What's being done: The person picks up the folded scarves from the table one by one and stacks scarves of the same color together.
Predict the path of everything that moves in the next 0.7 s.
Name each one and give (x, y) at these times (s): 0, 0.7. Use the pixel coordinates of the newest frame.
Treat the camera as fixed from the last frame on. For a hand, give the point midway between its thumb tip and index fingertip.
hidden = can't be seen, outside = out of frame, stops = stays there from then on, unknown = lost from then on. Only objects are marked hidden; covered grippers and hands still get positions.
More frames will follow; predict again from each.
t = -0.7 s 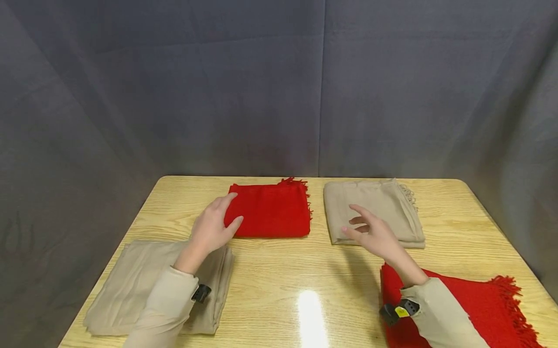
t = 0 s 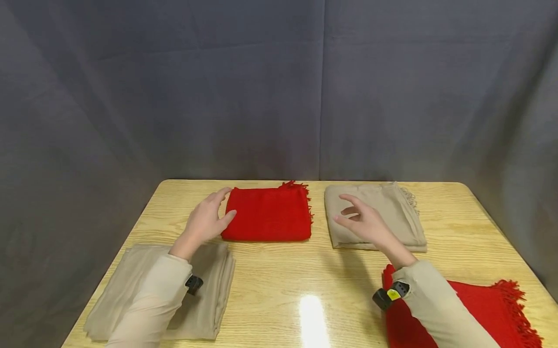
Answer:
right hand: (334, 205) (324, 199)

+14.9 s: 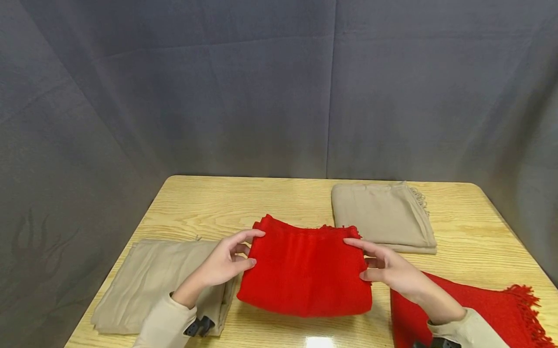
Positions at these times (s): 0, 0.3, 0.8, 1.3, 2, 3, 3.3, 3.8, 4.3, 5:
folded red fringed scarf: (305, 271) (306, 274) (305, 281) (305, 287) stops
left hand: (263, 243) (263, 248) (265, 255) (267, 261) (262, 267) (271, 260) (284, 261) (299, 261) (315, 262) (339, 266)
right hand: (347, 252) (347, 255) (344, 262) (343, 268) (344, 274) (363, 275) (369, 276) (380, 274) (391, 275) (418, 272)

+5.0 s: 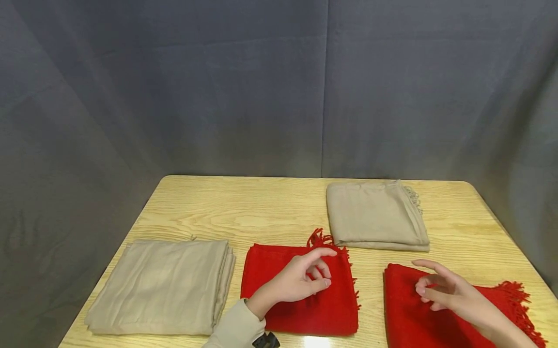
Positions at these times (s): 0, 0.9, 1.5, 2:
left hand: (332, 264) (359, 264) (365, 267) (369, 273)
right hand: (411, 269) (433, 268) (450, 273) (460, 277)

